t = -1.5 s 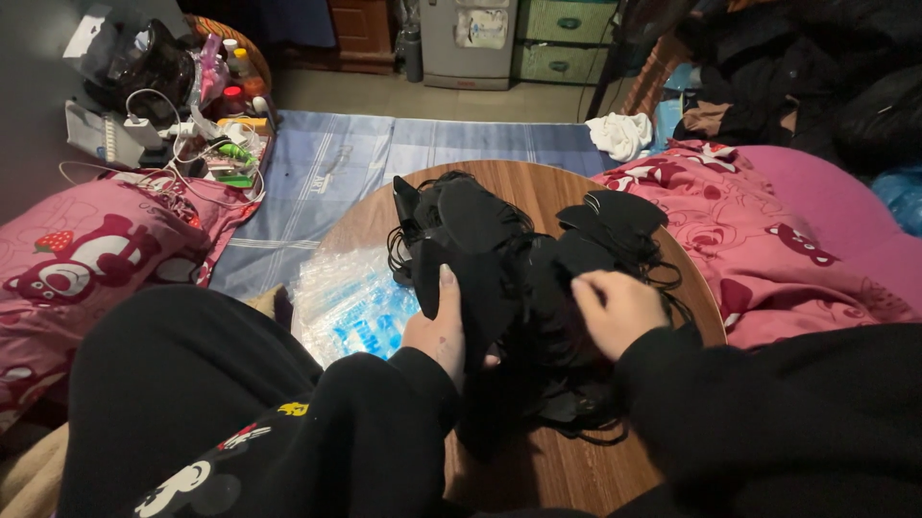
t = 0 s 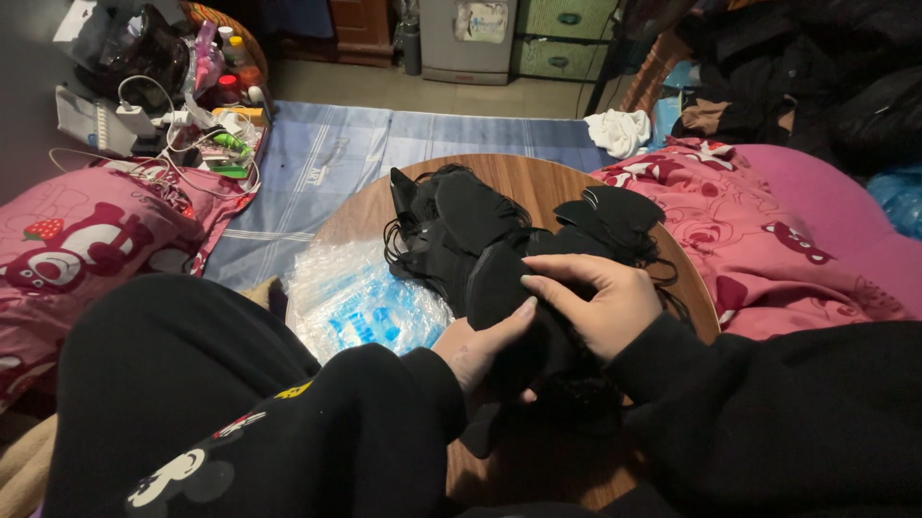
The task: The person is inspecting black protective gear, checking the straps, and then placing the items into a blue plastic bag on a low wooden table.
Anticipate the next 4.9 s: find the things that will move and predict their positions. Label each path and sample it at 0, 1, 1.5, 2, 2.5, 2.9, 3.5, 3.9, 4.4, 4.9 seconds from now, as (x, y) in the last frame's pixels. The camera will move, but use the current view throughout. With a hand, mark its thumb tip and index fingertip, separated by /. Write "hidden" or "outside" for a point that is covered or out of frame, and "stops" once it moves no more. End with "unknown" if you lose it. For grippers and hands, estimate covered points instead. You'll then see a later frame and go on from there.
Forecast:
stack of black face masks: (507, 305) (516, 321) (498, 295) (452, 280) (462, 283) stops
left hand: (545, 306)/(524, 312) (531, 349)/(520, 357) (515, 286)/(507, 332) (459, 263)/(475, 306) (482, 261)/(473, 307) (491, 264)/(485, 307) (492, 269)/(483, 312) (488, 269)/(490, 313) (500, 265)/(491, 315) (482, 270)/(488, 308)
right hand: (534, 283)/(529, 262) (507, 304)/(494, 271) (532, 304)/(525, 250) (569, 279)/(594, 257) (589, 307)/(621, 274) (591, 306)/(626, 277) (591, 298)/(627, 292) (583, 306)/(624, 282) (591, 296)/(620, 262) (598, 253)/(622, 248)

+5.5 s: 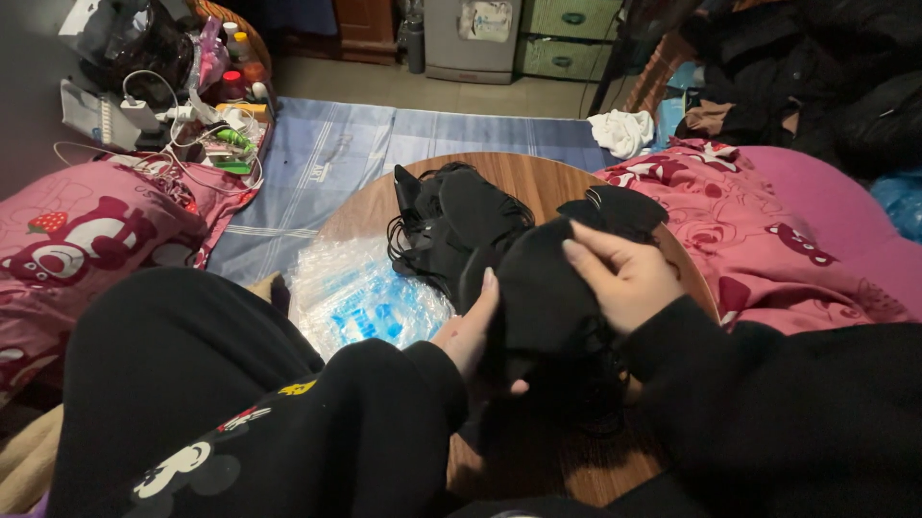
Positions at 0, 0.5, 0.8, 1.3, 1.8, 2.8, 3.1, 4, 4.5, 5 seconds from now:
stack of black face masks: (480, 291) (518, 304) (521, 305) (520, 322) (517, 309) (535, 321) (532, 318) (538, 324) (537, 327) (536, 331)
clear plastic bag with blue print: (369, 302) (369, 302) (369, 302) (369, 302) (369, 302) (369, 302) (369, 302) (385, 315) (381, 319) (347, 272)
left hand: (484, 267)/(519, 318) (558, 302)/(531, 319) (559, 314)/(531, 320) (547, 340)/(526, 350) (536, 317)/(521, 353) (548, 327)/(524, 354) (469, 266)/(452, 301) (350, 283)/(310, 303) (332, 282)/(308, 293) (278, 197)/(290, 219)
right hand: (564, 246)/(567, 225) (540, 271)/(533, 249) (544, 272)/(533, 251) (515, 290)/(501, 254) (519, 298)/(518, 238) (533, 300)/(523, 314) (561, 276)/(553, 292) (551, 282)/(546, 290) (549, 288)/(544, 294) (545, 288)/(543, 293)

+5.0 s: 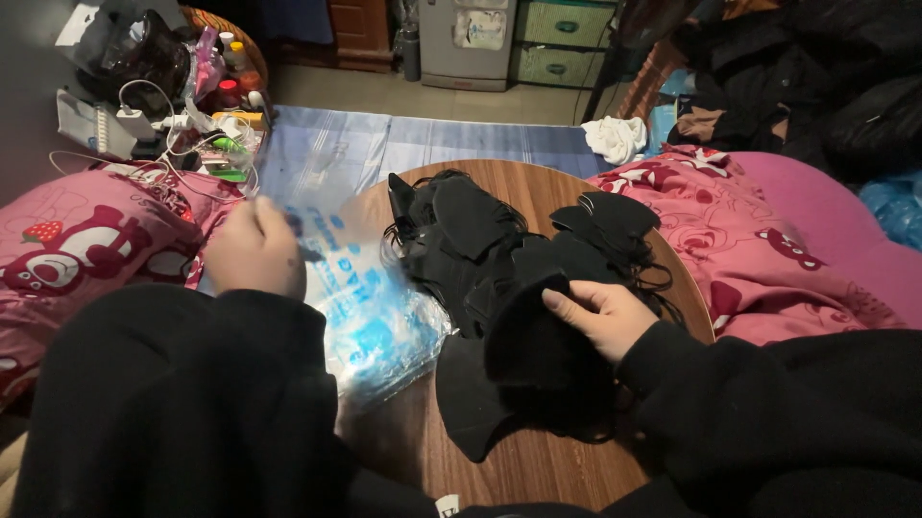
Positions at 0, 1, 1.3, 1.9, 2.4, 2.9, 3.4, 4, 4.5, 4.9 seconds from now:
stack of black face masks: (530, 337) (536, 330) (531, 334) (519, 342) (546, 325) (553, 315) (543, 312) (524, 312) (523, 320) (530, 333)
clear plastic bag with blue print: (340, 281) (470, 273) (449, 241) (497, 303) (480, 257) (483, 249) (497, 270) (527, 291) (549, 315) (555, 333)
left hand: (273, 207)/(284, 229) (405, 241)/(436, 256) (394, 218)/(420, 208) (493, 310)/(502, 296) (516, 317)/(529, 274) (511, 311)/(518, 274) (554, 339)/(563, 299) (580, 375)/(608, 345) (448, 274)/(447, 283) (480, 296)/(468, 315)
right hand: (538, 294)/(537, 299) (552, 288)/(549, 303) (540, 294)/(536, 294) (520, 325)/(509, 308) (545, 277)/(554, 291) (549, 280)/(549, 269) (543, 295)/(552, 291) (538, 301)/(522, 292) (540, 324)/(545, 285) (540, 335)/(541, 302)

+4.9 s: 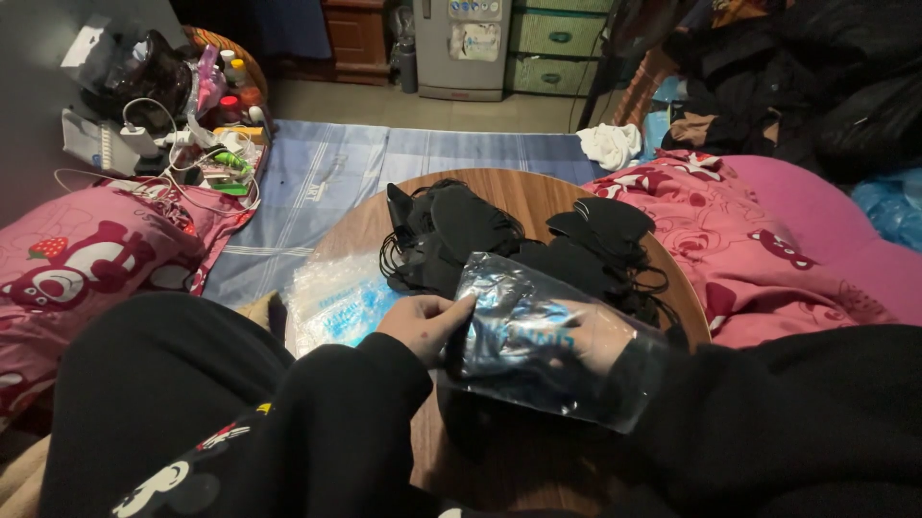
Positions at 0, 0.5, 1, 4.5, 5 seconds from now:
stack of black face masks: (526, 338) (519, 308) (547, 301) hidden hidden
clear plastic bag with blue print: (547, 340) (522, 298) (539, 287) hidden hidden
left hand: (475, 302)/(464, 322) (451, 276)/(460, 298) (500, 301)/(492, 314) (492, 370)/(482, 382) (493, 369)/(483, 386)
right hand: (537, 340)/(537, 307) (581, 261)/(570, 271) (566, 263)/(571, 265) unknown

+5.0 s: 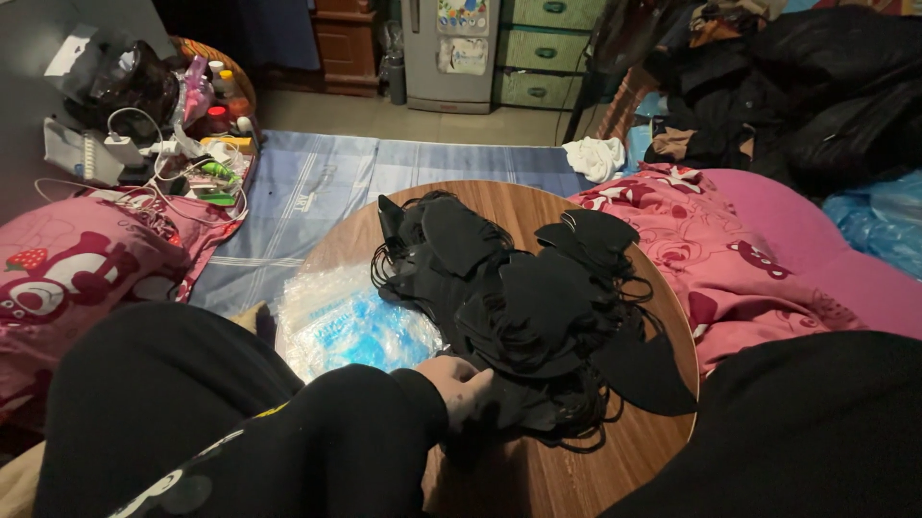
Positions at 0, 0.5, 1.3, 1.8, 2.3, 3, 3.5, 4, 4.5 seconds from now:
stack of black face masks: (545, 294) (545, 294) (538, 301) (542, 309) (555, 302) (517, 353) (494, 345) (484, 341) (478, 333)
left hand: (485, 376)/(475, 392) (487, 374)/(477, 390) (488, 364)/(481, 370) (482, 363)/(479, 371) (475, 328)/(483, 357) (512, 347)/(505, 370) (499, 328)/(487, 353) (486, 330)/(482, 353) (524, 326)/(508, 345)

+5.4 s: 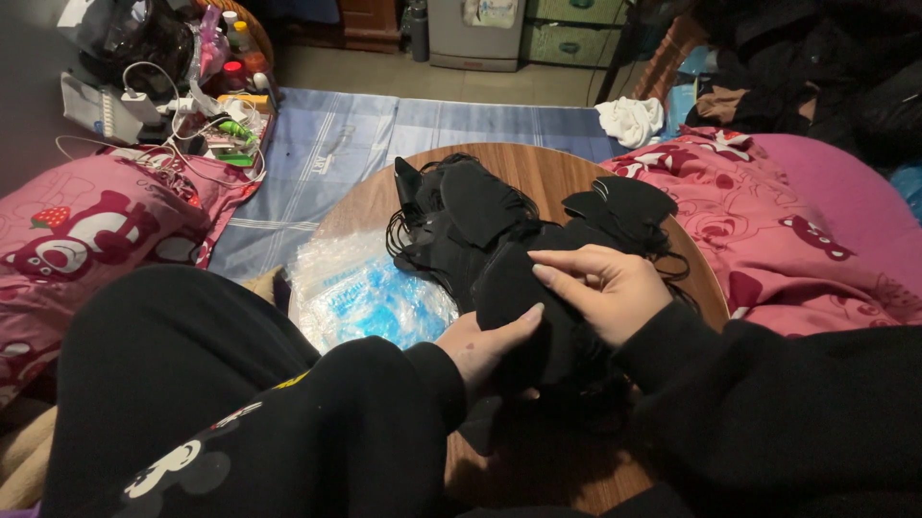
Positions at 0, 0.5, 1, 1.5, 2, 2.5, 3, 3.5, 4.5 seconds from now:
stack of black face masks: (519, 302) (520, 303) (510, 296) (515, 309) (472, 285) (486, 288) (482, 287) (495, 290) (527, 307)
left hand: (551, 310)/(532, 317) (545, 317)/(531, 327) (539, 313)/(532, 332) (550, 331)/(535, 354) (493, 282)/(492, 307) (507, 290)/(506, 305) (512, 288)/(508, 306) (523, 285)/(523, 324) (557, 326)/(542, 343)
right hand: (543, 278)/(541, 257) (543, 278)/(540, 261) (536, 289)/(538, 256) (526, 304)/(512, 266) (584, 281)/(604, 259) (593, 300)/(626, 267) (624, 210)/(643, 208) (582, 245)/(577, 241) (537, 287)/(536, 256)

